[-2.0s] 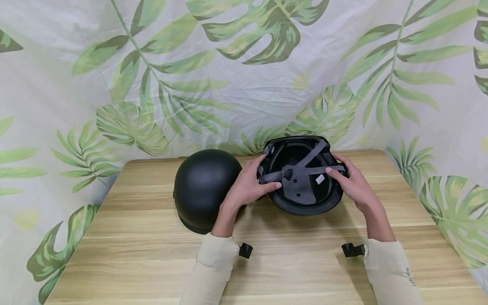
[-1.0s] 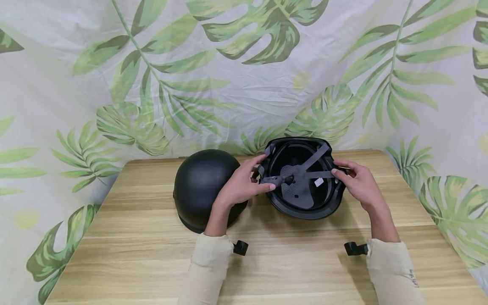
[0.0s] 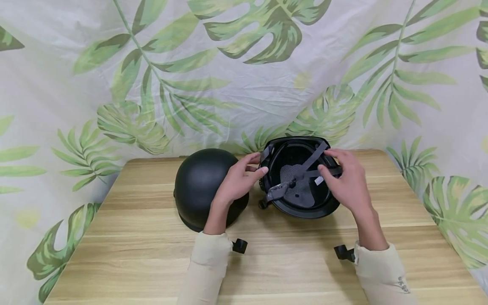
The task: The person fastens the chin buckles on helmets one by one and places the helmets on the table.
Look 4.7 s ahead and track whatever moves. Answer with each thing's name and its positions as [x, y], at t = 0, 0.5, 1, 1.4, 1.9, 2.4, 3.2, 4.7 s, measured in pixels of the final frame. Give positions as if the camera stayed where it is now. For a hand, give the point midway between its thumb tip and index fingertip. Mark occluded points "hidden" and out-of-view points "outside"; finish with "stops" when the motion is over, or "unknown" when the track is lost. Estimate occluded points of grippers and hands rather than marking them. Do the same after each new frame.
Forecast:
left hand: [254, 161] [254, 161] [255, 161] [253, 158] [248, 151] [247, 153] [244, 150] [244, 155]
right hand: [311, 160] [264, 190] [265, 193] [275, 187] [269, 194] [264, 198] [270, 193] [278, 175]

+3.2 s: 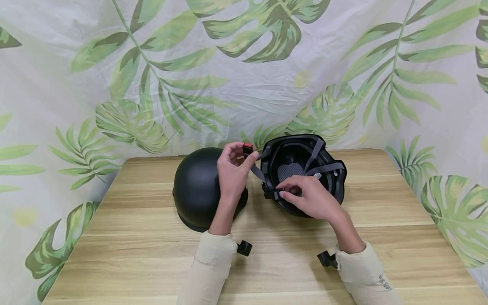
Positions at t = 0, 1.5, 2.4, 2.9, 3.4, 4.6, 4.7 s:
left hand: [243, 149] [243, 154] [258, 155] [268, 158] [273, 163] [276, 161] [276, 159]
right hand: [269, 192] [277, 174] [280, 167] [282, 167] [294, 161] [299, 160] [300, 158]

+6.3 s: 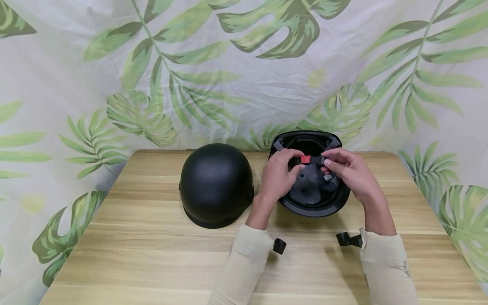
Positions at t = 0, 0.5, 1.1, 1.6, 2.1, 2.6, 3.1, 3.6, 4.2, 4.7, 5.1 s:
left hand: [294, 159] [295, 160] [295, 168] [295, 167] [290, 171] [291, 167] [269, 164] [263, 169] [269, 166] stops
right hand: [312, 159] [312, 158] [306, 163] [304, 163] [299, 168] [304, 165] [335, 170] [334, 178] [335, 179] [325, 181] [325, 182]

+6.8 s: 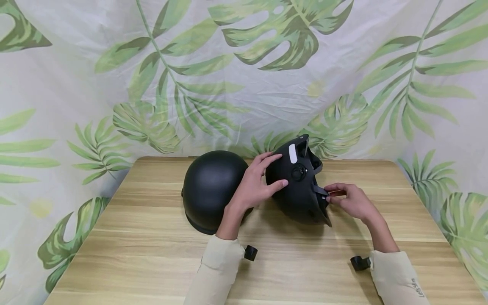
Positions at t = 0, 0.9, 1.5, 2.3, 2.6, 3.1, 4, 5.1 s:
black helmet: [297, 180] [298, 181] [298, 181] [298, 181] [296, 182] [298, 182] [313, 183] [315, 185]
left hand: [275, 167] [275, 167] [275, 168] [276, 168] [271, 161] [267, 160] [272, 166] unknown
right hand: [315, 194] [315, 193] [311, 172] [302, 164] [312, 156] [317, 155] [342, 160] [342, 164]

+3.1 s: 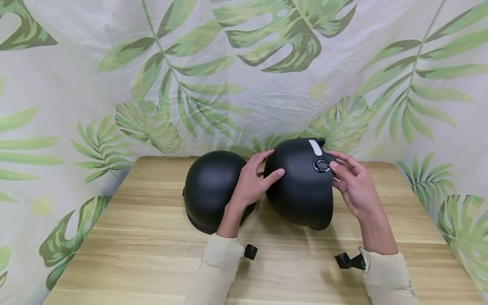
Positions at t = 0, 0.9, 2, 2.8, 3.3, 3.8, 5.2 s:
black helmet: [300, 183] [314, 183] [316, 186] [316, 188] [315, 189] [318, 190] [323, 198]
right hand: [318, 157] [343, 162] [343, 165] [340, 167] [336, 167] [340, 169] [341, 170]

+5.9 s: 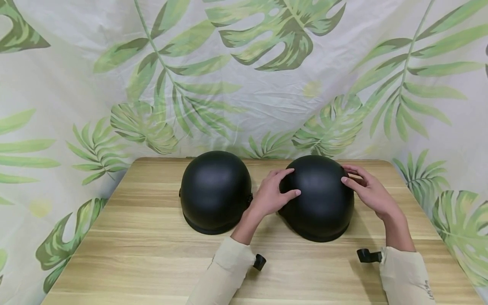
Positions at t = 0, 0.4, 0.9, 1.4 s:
right hand: [332, 171] [330, 169] [322, 168] [323, 169]

